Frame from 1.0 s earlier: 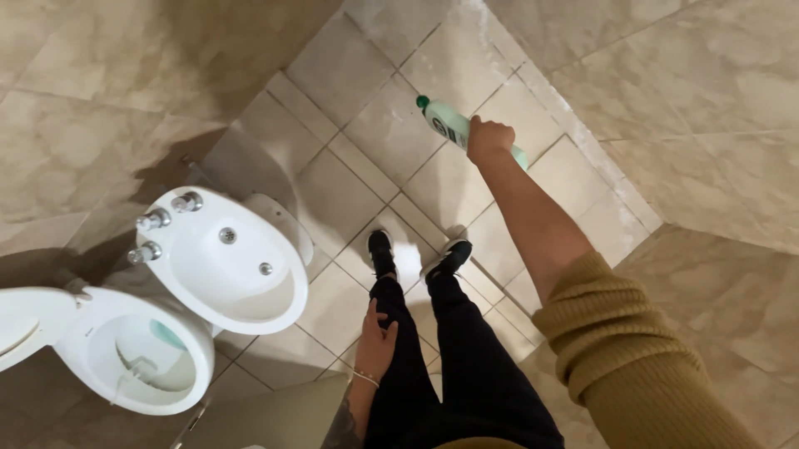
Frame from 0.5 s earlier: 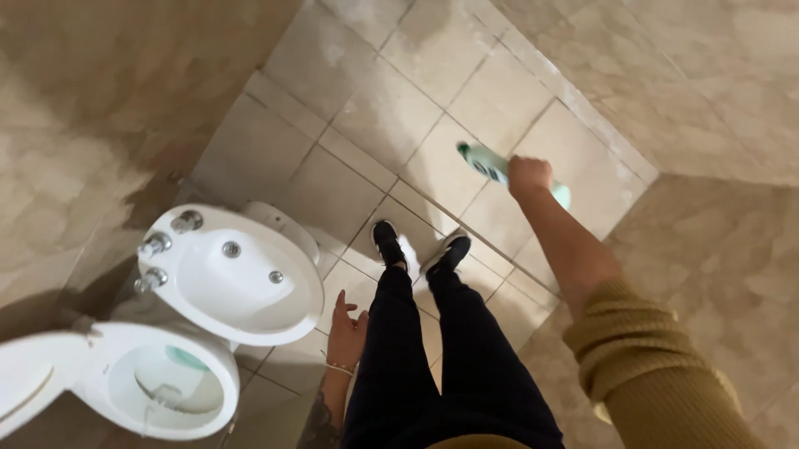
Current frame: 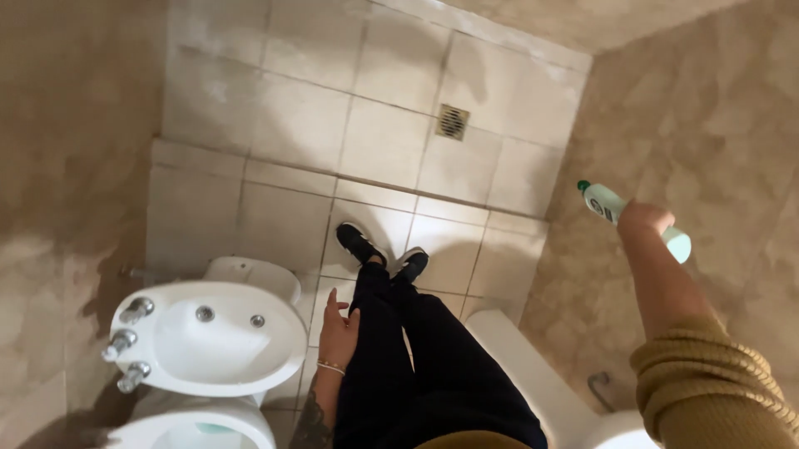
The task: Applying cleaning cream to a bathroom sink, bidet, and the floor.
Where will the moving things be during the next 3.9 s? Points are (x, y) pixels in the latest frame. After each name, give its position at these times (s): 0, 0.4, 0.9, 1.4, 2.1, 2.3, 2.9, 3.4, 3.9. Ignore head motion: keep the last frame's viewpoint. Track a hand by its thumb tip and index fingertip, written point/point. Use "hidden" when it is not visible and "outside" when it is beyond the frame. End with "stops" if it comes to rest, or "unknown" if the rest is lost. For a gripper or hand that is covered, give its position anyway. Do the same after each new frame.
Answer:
pale green cleaning cream bottle: (630, 220) (671, 240) (625, 303) outside outside outside outside outside outside
left hand: (359, 312)/(334, 289) (407, 318)/(386, 289) (567, 321)/(565, 284) outside/(649, 447) outside outside outside outside outside
right hand: (626, 224)/(634, 208) (670, 246)/(676, 241) (617, 319)/(621, 300) outside outside outside outside outside outside

